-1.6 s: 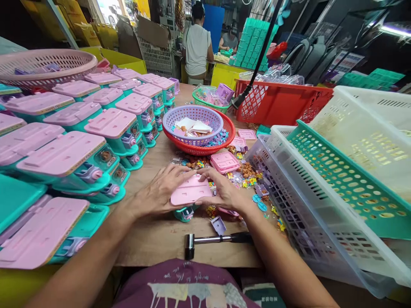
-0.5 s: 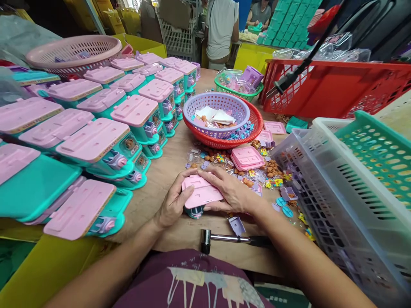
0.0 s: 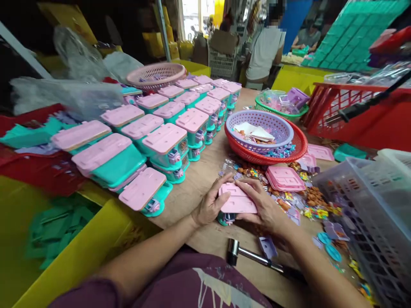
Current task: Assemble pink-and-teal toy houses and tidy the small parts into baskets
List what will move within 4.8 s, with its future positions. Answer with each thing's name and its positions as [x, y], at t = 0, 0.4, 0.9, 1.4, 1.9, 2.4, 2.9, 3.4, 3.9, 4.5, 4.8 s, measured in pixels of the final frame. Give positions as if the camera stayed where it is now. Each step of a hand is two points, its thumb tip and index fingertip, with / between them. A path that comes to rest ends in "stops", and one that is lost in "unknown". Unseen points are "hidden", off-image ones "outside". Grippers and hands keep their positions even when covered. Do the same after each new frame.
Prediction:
pink-and-teal toy house: [235, 202] [237, 201] [207, 196] [214, 178] [217, 181] stops
pink-and-teal toy house: [147, 192] [147, 192] [147, 192] [147, 192] [147, 192] [147, 192] [147, 192] [147, 192] [147, 192] [150, 195] [152, 207]
small brown toy figure: hidden hidden hidden hidden hidden hidden hidden [353, 253] [200, 254] [204, 213] [191, 222]
small clear plastic window: hidden hidden hidden hidden hidden hidden hidden [341, 217] [223, 224] stops
left hand: [228, 194]/[231, 175] [233, 238]/[225, 186] [206, 227]/[188, 191] [245, 212]/[263, 201] [315, 234]/[313, 230] [314, 228]/[308, 225] [329, 217]/[334, 211] [336, 214]/[329, 207] [198, 224]/[200, 214] [154, 210]/[130, 195] [151, 222]/[138, 204]
right hand: [236, 217]/[237, 181] [236, 220]/[247, 188] [204, 211]/[215, 186] [299, 234]/[293, 226] [325, 241]/[317, 234] [330, 252]/[330, 247] [332, 245]/[333, 235] [349, 254]/[356, 244] [203, 269]/[199, 249] [203, 218]/[202, 211] [191, 228]/[189, 219]

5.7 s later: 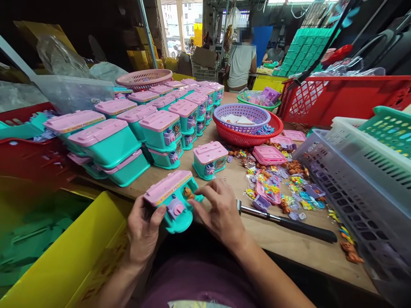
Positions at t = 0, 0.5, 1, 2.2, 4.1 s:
pink-and-teal toy house: [173, 199] [174, 198] [172, 195] [181, 195] [184, 188]
small brown toy figure: [188, 193] [187, 193] [185, 192] [194, 193] [198, 182]
small clear plastic window: hidden hidden hidden [228, 192] [199, 182]
left hand: [160, 204]/[156, 193] [170, 205]/[158, 190] [162, 202]/[156, 189] [174, 202]/[167, 188] [184, 181]/[178, 170]
right hand: [195, 197]/[198, 194] [191, 197]/[190, 196] [218, 189]/[221, 181] [229, 187]/[226, 185] [209, 176]/[206, 175]

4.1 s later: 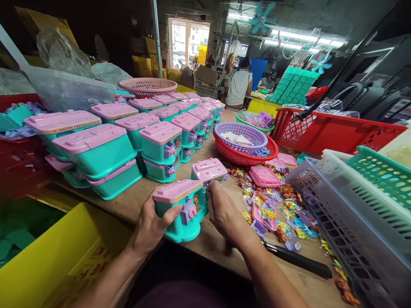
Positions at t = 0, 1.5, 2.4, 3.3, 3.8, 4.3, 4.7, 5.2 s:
pink-and-teal toy house: [209, 174] [209, 174] [209, 174] [190, 194] [116, 168] [240, 115] stops
pink-and-teal toy house: [180, 208] [179, 211] [131, 188] [124, 194] stops
left hand: [182, 201]/[175, 186] [174, 224]/[176, 190] [152, 198]/[129, 177] [165, 221]/[143, 199] [109, 189]/[79, 168] unknown
right hand: [209, 196]/[206, 195] [181, 233]/[181, 194] unknown

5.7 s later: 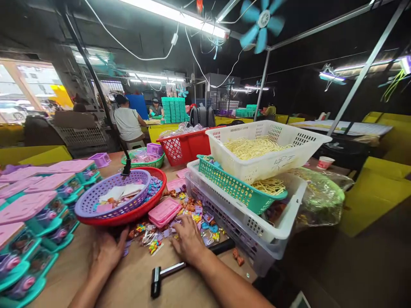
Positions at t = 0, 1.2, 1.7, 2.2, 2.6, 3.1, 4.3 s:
round lavender basket: [114, 194] hidden [103, 171] [117, 186] [112, 201] [104, 221] [112, 220]
round red basket: [123, 208] hidden [125, 174] [133, 189] [128, 203] [114, 218] [114, 216]
stack of pink lids: [165, 211] [165, 211] [177, 196] [178, 196] [181, 191] hidden hidden
right hand: [172, 241]/[171, 230] [89, 277]/[98, 260] [147, 200]/[149, 193] [157, 195]/[161, 188] [163, 184]/[163, 184] [157, 175]/[159, 181] [123, 211]/[116, 195]

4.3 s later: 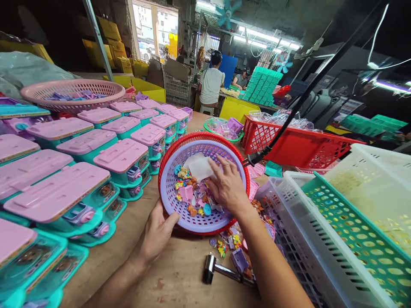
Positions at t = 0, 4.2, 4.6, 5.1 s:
round lavender basket: [201, 186] hidden [215, 152] [215, 152]
round red basket: [205, 184] [189, 258] stops
round green basket: [224, 131] [193, 206] [190, 211] [193, 214]
clear cup of blue parts: hidden [125, 206] [125, 206] [149, 191]
left hand: [181, 211]/[179, 193] [141, 262]/[113, 222] [126, 269]/[110, 220] [128, 203]/[132, 183]
right hand: [209, 180]/[209, 162] [246, 226]/[248, 226] [239, 226]/[247, 239] [170, 177]/[183, 190]

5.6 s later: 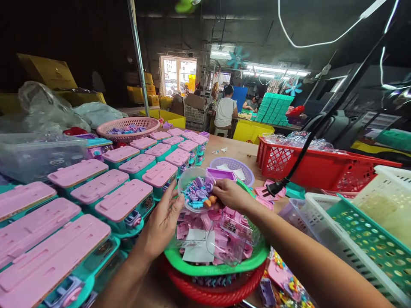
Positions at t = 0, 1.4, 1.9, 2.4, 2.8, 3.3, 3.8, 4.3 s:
clear cup of blue parts: [197, 190] [190, 193] [190, 193] [190, 193] [190, 193] [190, 193] [194, 195] [192, 173]
clear plastic shell: [229, 240] [244, 182] [270, 184] [283, 197] [283, 199] [294, 260] [294, 260] hidden
purple toy house body: [221, 178] [221, 178] [221, 178] [221, 178] [221, 178] [221, 178] [221, 178] [248, 155]
left hand: [184, 197]/[180, 180] [226, 244]/[234, 246] [233, 226]/[235, 230] [223, 211]/[222, 210] [224, 208]/[222, 204] [234, 239]/[231, 243] [199, 202]/[194, 198] [192, 181]/[192, 187]
right hand: [211, 191]/[211, 199] [259, 172]/[252, 170] [283, 175]/[281, 173] [298, 183]/[297, 181] [297, 188]/[293, 185] [288, 221]/[278, 213] [248, 190]/[246, 182] [254, 165]/[259, 166]

